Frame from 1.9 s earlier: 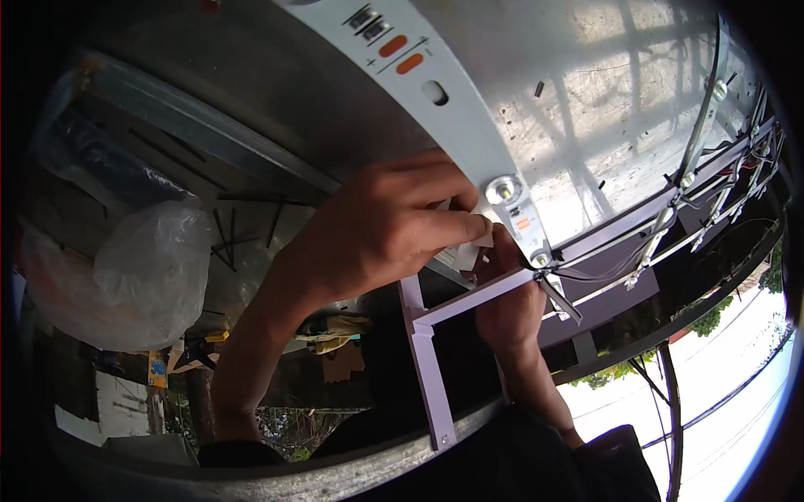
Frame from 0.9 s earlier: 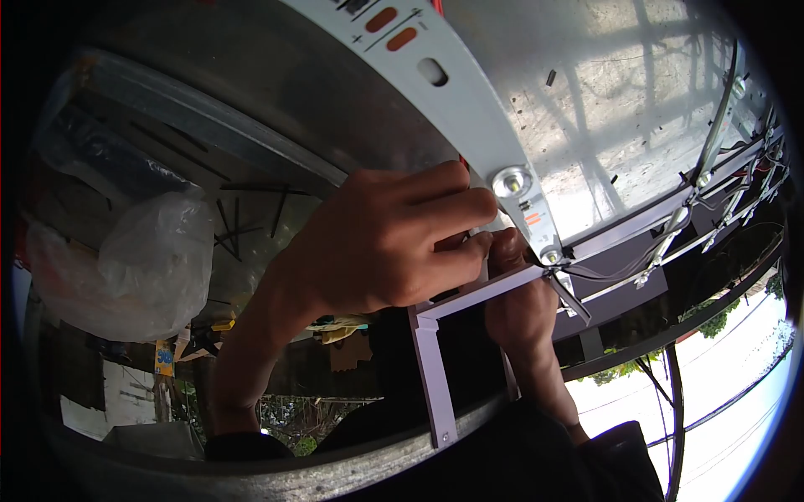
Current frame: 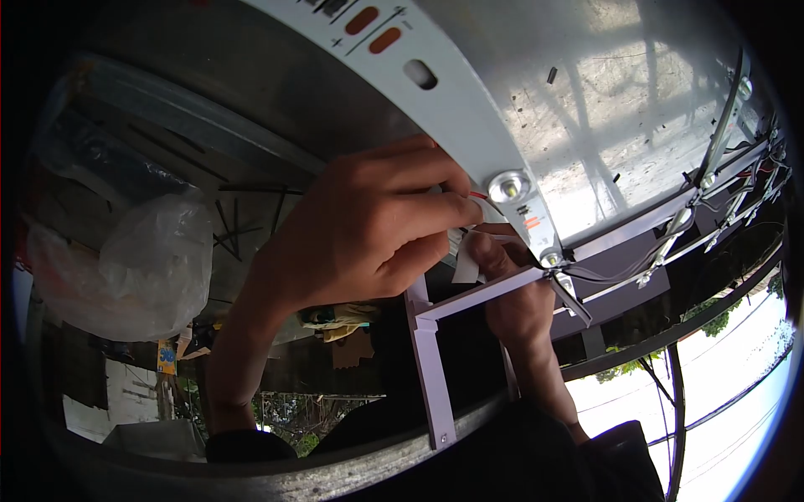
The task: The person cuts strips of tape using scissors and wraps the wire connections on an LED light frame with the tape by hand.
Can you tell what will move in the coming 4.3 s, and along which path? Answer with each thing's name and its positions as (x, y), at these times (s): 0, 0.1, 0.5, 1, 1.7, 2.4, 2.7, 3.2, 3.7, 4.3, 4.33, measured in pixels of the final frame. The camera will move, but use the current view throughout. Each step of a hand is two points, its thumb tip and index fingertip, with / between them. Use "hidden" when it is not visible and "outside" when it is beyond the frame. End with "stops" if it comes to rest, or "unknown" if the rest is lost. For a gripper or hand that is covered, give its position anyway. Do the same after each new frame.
strip of white tape: (466, 259) (464, 257) (471, 260) (469, 256) (475, 245) (477, 252) stops
red and black twin wire: (477, 196) (477, 197) (478, 194) (483, 195) hidden hidden (384, 82) (389, 72) (440, 132) (436, 140) (440, 140)
left hand: (439, 229)/(461, 219) (444, 229)/(463, 220) (463, 237)/(467, 214) (467, 227)/(465, 203) (462, 221)/(472, 203) (476, 228)/(478, 207) (457, 227)/(463, 212) (482, 230)/(472, 211) (466, 228)/(504, 219) (462, 231)/(473, 219) (462, 231)/(473, 220)
right hand: (474, 242)/(464, 234) (472, 242)/(463, 235) (483, 236)/(466, 234) (479, 254)/(487, 230) (487, 242)/(479, 237) (487, 239)/(477, 227) (461, 241)/(457, 220) (481, 230)/(476, 224) (509, 219)/(487, 209) (502, 227)/(485, 215) (505, 228)/(485, 214)

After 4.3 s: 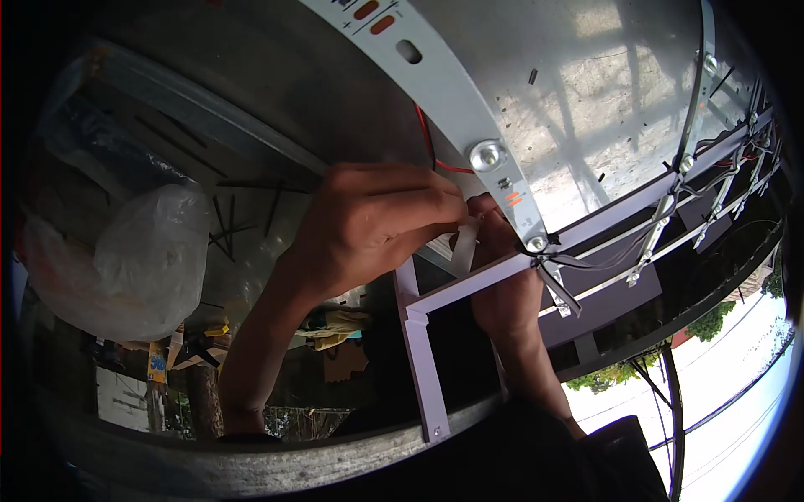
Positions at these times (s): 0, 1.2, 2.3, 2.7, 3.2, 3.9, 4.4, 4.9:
strip of white tape: (465, 245) (472, 246) (478, 201) (477, 209) (477, 208) (478, 212) (478, 214) hidden
left hand: (450, 223)/(460, 210) (463, 223)/(453, 219) (447, 235)/(461, 220) (438, 241)/(451, 228) (444, 235)/(452, 220) (449, 223)/(453, 211) (450, 221)/(460, 204) (457, 223)/(467, 211)
right hand: (492, 223)/(473, 210) (469, 241)/(473, 213) (495, 213)/(488, 189) (493, 216)/(484, 198) (506, 221)/(496, 182) (472, 227)/(484, 204) (479, 220)/(492, 203) (473, 221)/(496, 192)

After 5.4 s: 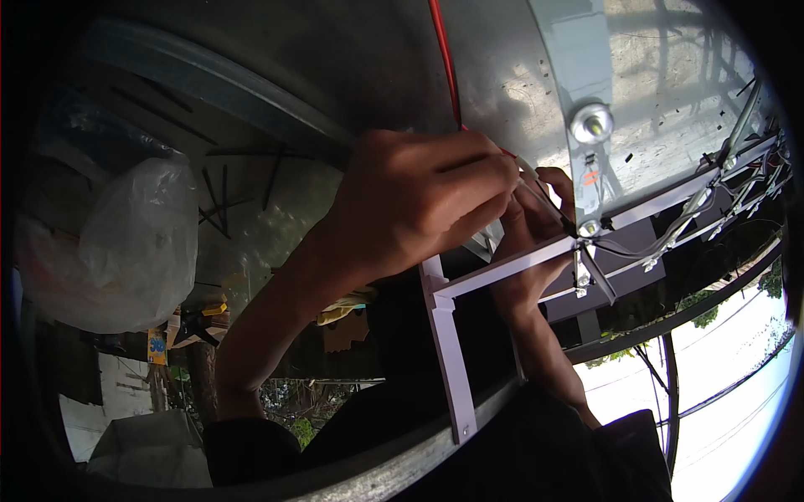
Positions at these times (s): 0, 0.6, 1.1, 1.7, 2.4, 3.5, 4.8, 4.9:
strip of white tape: hidden (518, 187) (511, 200) (507, 204) (500, 228) (535, 187) (505, 212) (504, 213)
red and black twin wire: (454, 98) (461, 89) (441, 87) (452, 98) (464, 88) (456, 85) (439, 113) (441, 113)
left hand: (505, 191)/(498, 184) (509, 198)/(503, 181) (496, 195)/(504, 174) (489, 221)/(502, 217) (477, 228)/(497, 228) (520, 186)/(521, 178) (482, 212)/(498, 184) (482, 212)/(498, 184)
right hand: (487, 196)/(526, 175) (506, 203)/(497, 188) (507, 208)/(488, 214) (517, 227)/(509, 193) (516, 202)/(491, 179) (535, 216)/(499, 158) (499, 206)/(500, 170) (500, 202)/(498, 170)

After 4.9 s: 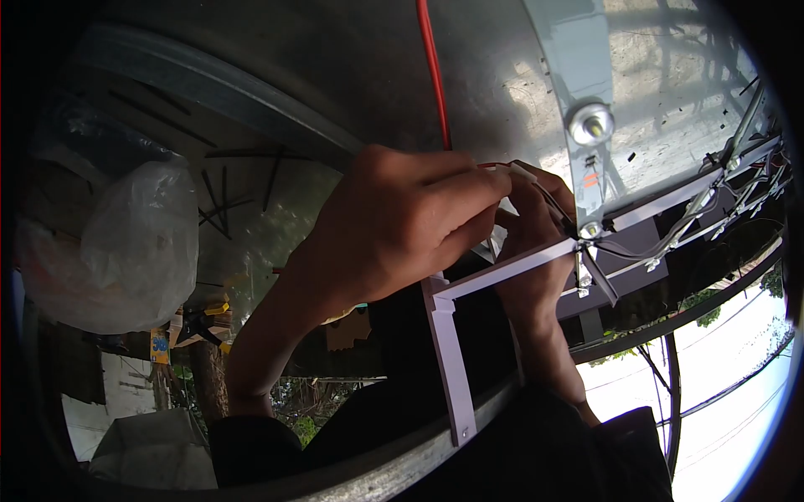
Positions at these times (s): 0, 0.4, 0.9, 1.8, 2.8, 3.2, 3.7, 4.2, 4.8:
strip of white tape: (506, 213) (508, 204) (510, 194) (508, 190) (502, 192) (503, 193) (501, 198) (507, 198) (516, 189)
red and black twin wire: (442, 113) (447, 117) (439, 114) (448, 102) (448, 98) (450, 103) (435, 107) (439, 103) (436, 91)
left hand: (484, 213)/(500, 185) (471, 221)/(481, 202) (458, 215)/(496, 190) (475, 204)/(491, 183) (477, 182)/(489, 172) (473, 194)/(509, 180) (489, 205)/(494, 187) (492, 198)/(490, 186) (499, 188)/(487, 180)
right hand: (503, 203)/(500, 170) (504, 178)/(506, 167) (525, 191)/(524, 170) (506, 205)/(528, 175) (499, 196)/(530, 175) (501, 199)/(536, 177) (494, 197)/(533, 175) (503, 197)/(538, 165) (492, 198)/(549, 163)

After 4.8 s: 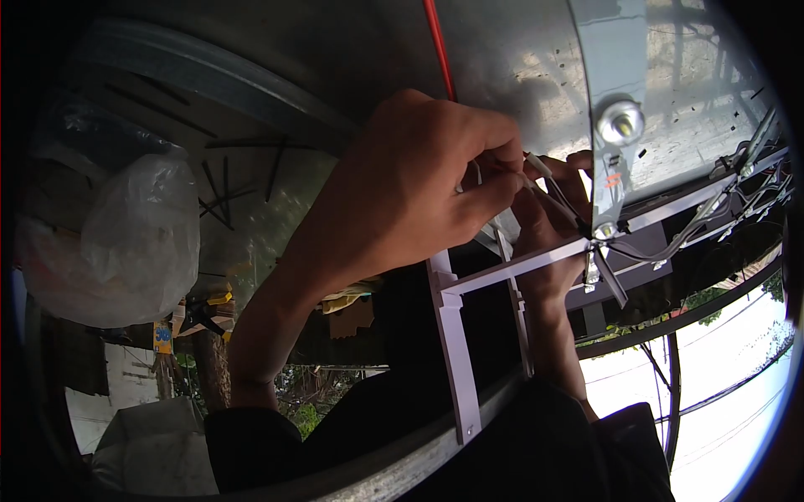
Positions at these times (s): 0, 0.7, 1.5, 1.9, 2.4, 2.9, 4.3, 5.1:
red and black twin wire: (447, 80) (443, 81) (471, 97) (478, 96) (468, 101) (461, 101) (455, 11) (508, 18)
left hand: (512, 182)/(500, 174) (512, 174)/(506, 164) (498, 184)/(499, 177) (494, 180)/(508, 167) (487, 181)/(503, 157) (497, 185)/(497, 169) (519, 165)/(518, 148) (381, 320)/(344, 305)
right hand: (503, 192)/(561, 157) (520, 187)/(582, 166) (538, 187)/(553, 166) (523, 187)/(549, 162) (509, 195)/(553, 169) (518, 188)/(535, 191) (533, 168)/(585, 164) (507, 293)/(507, 266)

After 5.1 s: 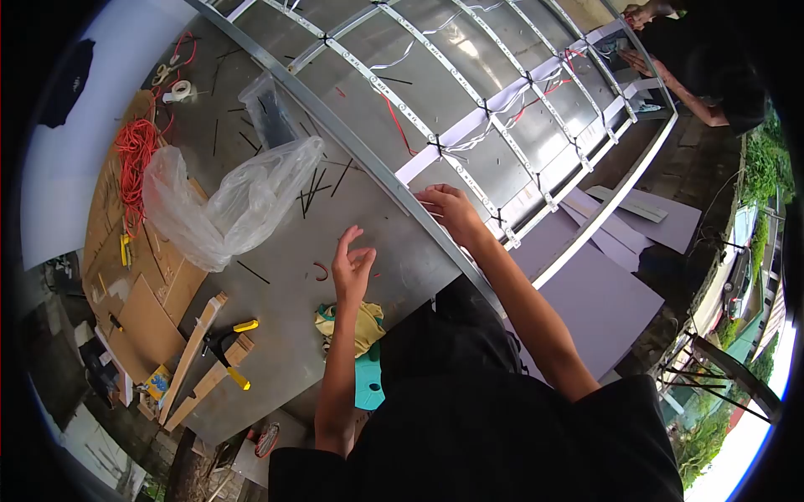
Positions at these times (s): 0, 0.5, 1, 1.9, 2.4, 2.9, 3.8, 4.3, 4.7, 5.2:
left hand: (374, 251)/(356, 226) (413, 290)/(401, 266) (514, 259)/(515, 238) (496, 236)/(490, 244) (494, 236)/(487, 245) (490, 235)/(484, 246) (615, 144)/(616, 152) (689, 147)/(691, 154) unknown
right hand: (427, 193)/(427, 191) (568, 296)/(570, 297) (584, 329)/(588, 324) (585, 308)/(584, 304) (581, 314)/(579, 313) (591, 294)/(589, 293) (662, 217)/(661, 216) (608, 231)/(602, 224) unknown

